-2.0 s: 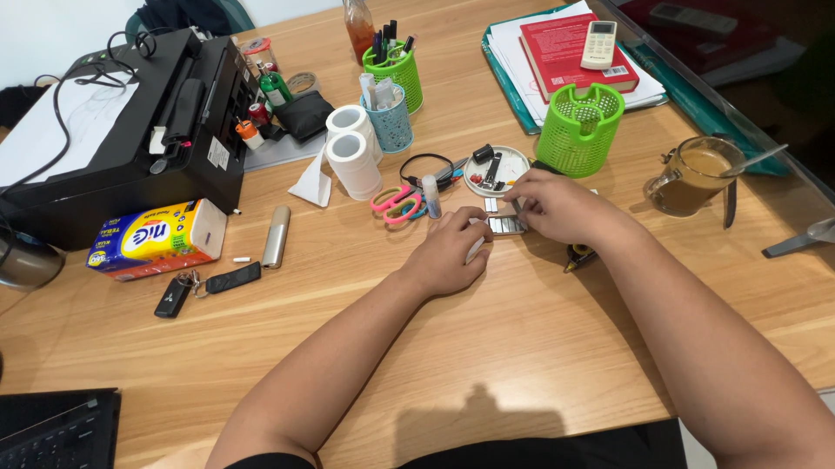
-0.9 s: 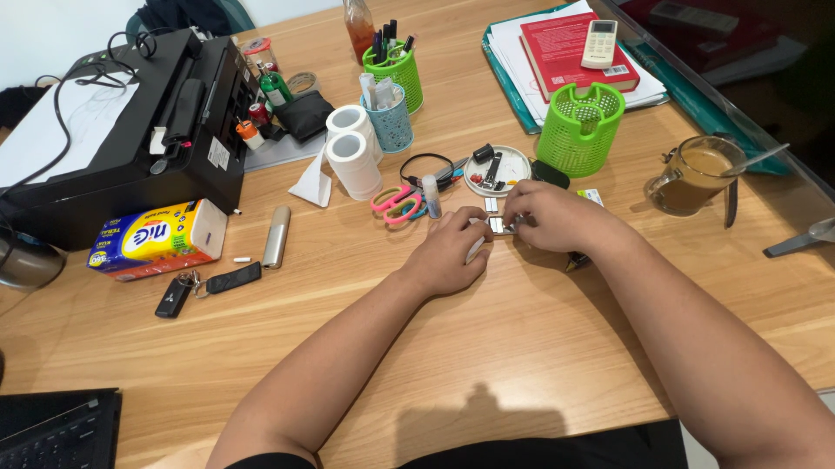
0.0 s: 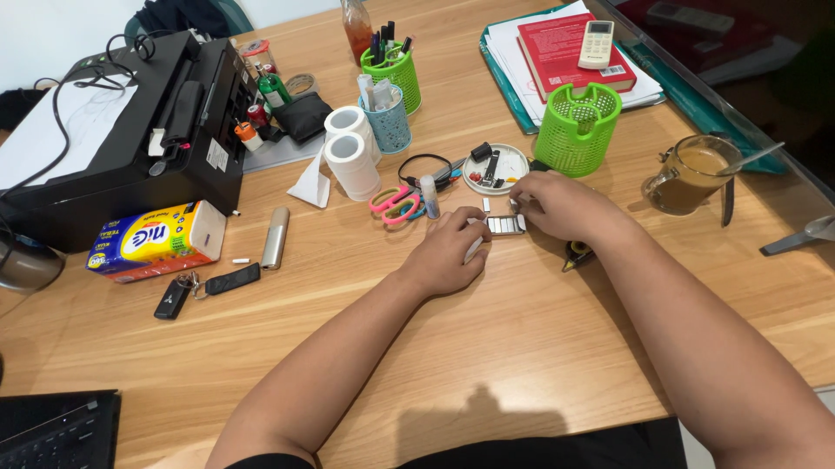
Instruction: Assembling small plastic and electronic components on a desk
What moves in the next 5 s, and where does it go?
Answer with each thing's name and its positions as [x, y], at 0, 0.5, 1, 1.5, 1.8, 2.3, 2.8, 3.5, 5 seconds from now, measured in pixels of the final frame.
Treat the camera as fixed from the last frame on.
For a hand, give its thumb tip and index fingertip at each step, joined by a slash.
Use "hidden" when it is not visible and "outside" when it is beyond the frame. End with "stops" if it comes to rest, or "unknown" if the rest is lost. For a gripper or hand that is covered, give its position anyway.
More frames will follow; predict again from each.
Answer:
short strip of staples: [487, 205] [487, 205] [487, 205] [487, 205] [487, 205] [487, 205] [487, 205] [487, 205] [519, 210]
silver strip of staples: [514, 203] [515, 203] [518, 205] [520, 200] [506, 218] [501, 218] hidden hidden hidden
right hand: [529, 211]/[515, 198] [523, 213]/[514, 196] [525, 215]/[516, 197] [525, 211]/[514, 194] [509, 227]/[495, 208] [507, 227]/[498, 216] [527, 216]/[513, 212] [526, 213]/[519, 196] [531, 209]/[512, 205]

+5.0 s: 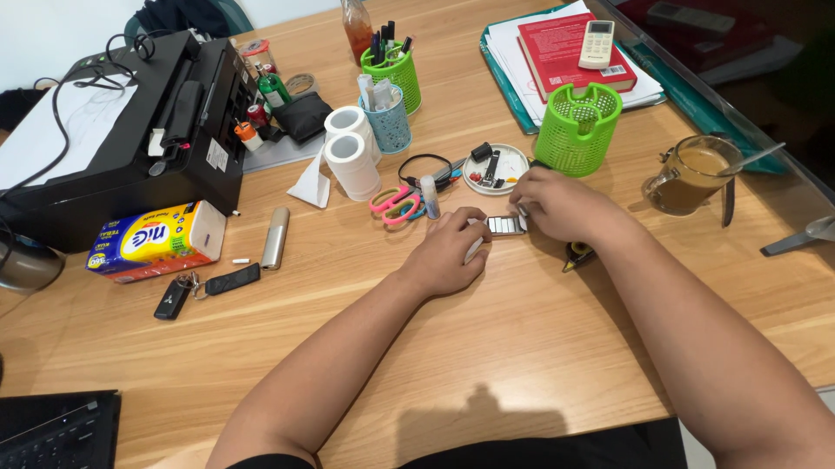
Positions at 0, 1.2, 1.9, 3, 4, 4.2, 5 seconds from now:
right hand: [531, 209]/[512, 205] [526, 214]/[508, 197] [509, 233]/[504, 222] [520, 227]/[511, 215] [522, 221]/[517, 216] [519, 222]/[515, 220] [522, 234]/[518, 220]

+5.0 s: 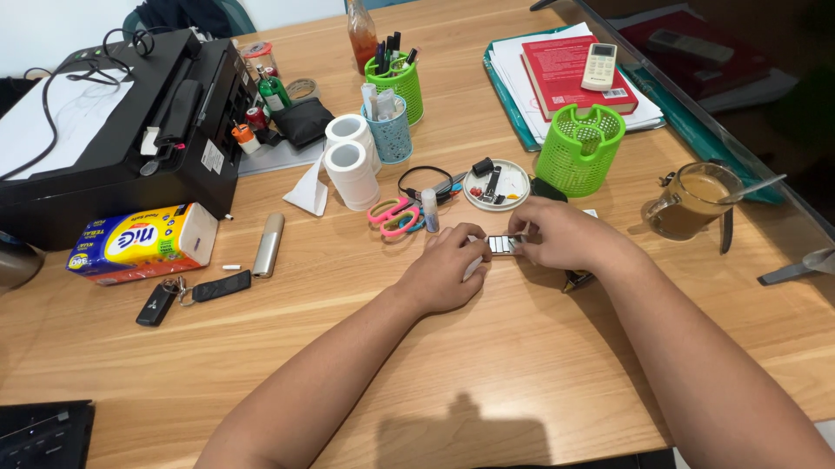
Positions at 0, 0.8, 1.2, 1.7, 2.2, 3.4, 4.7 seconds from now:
green and white staple box sleeve: [590, 214] [590, 214] [590, 214] [586, 218] [582, 222] [523, 241] [501, 247]
left hand: [482, 271]/[483, 261] [480, 267]/[489, 251] [480, 268]/[491, 248] [480, 268]/[490, 248] [480, 269]/[490, 248] [483, 258]/[487, 253] [485, 261]/[491, 240]
right hand: [521, 252]/[517, 237] [519, 246]/[509, 235] [522, 250]/[517, 240] [533, 241]/[521, 225] [579, 223]/[582, 206] [526, 256]/[514, 234] [516, 259]/[513, 242]

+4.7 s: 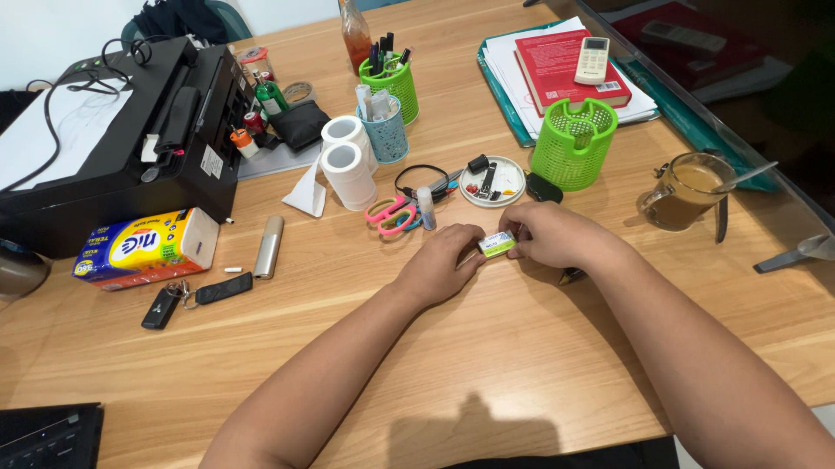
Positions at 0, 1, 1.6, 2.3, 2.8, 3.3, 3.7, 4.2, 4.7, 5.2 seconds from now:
green and white staple box sleeve: [497, 244] [472, 220] [461, 241] stops
round white lid: [492, 181] [500, 200] [501, 220] stops
black nail clipper: [487, 180] [487, 180] [487, 180] [487, 180] [487, 180] [487, 180] [487, 180] [502, 226] [486, 212] [479, 215]
left hand: [482, 258]/[487, 237] [469, 238]/[460, 221] [461, 255]/[451, 236] [481, 253]/[478, 233] [475, 233]/[477, 232] [475, 244]/[473, 243] [470, 256]/[474, 249] [467, 253]/[473, 243] [492, 253]/[483, 224] [484, 243]/[479, 224]
right hand: [512, 255]/[510, 238] [516, 235]/[504, 224] [511, 237]/[510, 232] [500, 235]/[499, 226] [493, 238]/[489, 226] [523, 219]/[516, 215] [517, 234]/[517, 207] [504, 234]/[500, 223] [492, 221]/[493, 206] [484, 228]/[484, 213]

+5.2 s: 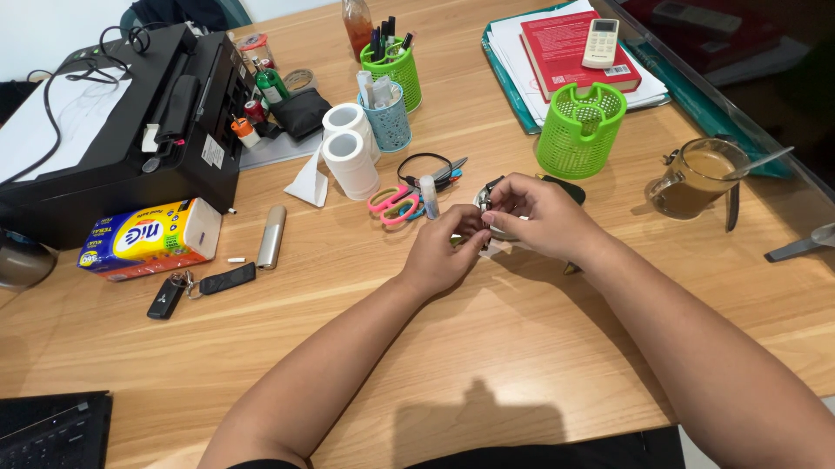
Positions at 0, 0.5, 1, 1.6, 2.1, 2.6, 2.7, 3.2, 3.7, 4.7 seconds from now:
black nail clipper: [484, 205] [468, 203] [475, 233] [467, 216] [461, 220] [461, 223] [462, 224] hidden hidden hidden
small clear plastic bag: hidden hidden hidden hidden hidden hidden hidden [514, 211] [498, 202] [511, 208]
left hand: [489, 233]/[484, 214] [464, 223]/[458, 192] [465, 242]/[474, 229] [470, 222]/[465, 213] [461, 227]/[456, 216] [465, 234]/[463, 211] [466, 234]/[464, 213] [474, 238]/[479, 218] [481, 241]/[499, 212] [476, 239]/[484, 205]
right hand: [488, 218]/[488, 202] [495, 224]/[478, 213] [500, 221]/[493, 219] [498, 236]/[492, 229] [511, 217]/[505, 211] [501, 215]/[497, 215] [501, 211]/[498, 213] [506, 197]/[506, 198] [504, 201]/[496, 196] [509, 201]/[506, 195]

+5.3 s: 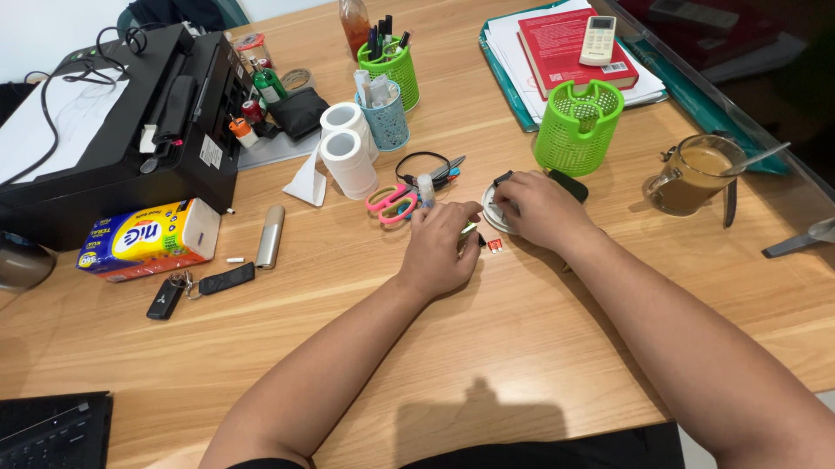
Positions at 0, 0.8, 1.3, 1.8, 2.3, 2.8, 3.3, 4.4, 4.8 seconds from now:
black nail clipper: hidden hidden hidden hidden hidden hidden [466, 222] [468, 212] [486, 219]
black cylindrical capacitor: [502, 179] [502, 179] [502, 179] [505, 183] [522, 170] [535, 171] [515, 187] [500, 186] [500, 186]
left hand: [474, 237]/[482, 209] [473, 237]/[481, 211] [474, 236]/[482, 212] [472, 236]/[480, 211] [472, 235]/[478, 211] [470, 233]/[474, 213] [466, 237]/[468, 212] [462, 225]/[466, 205] [478, 228]/[486, 216]
right hand: [501, 208]/[502, 202] [500, 212]/[498, 207] [506, 215]/[496, 209] [532, 192]/[512, 173] [532, 188]/[523, 164] [543, 176]/[535, 156] [524, 189]/[519, 178] [546, 209]/[539, 206] [503, 223]/[493, 209]

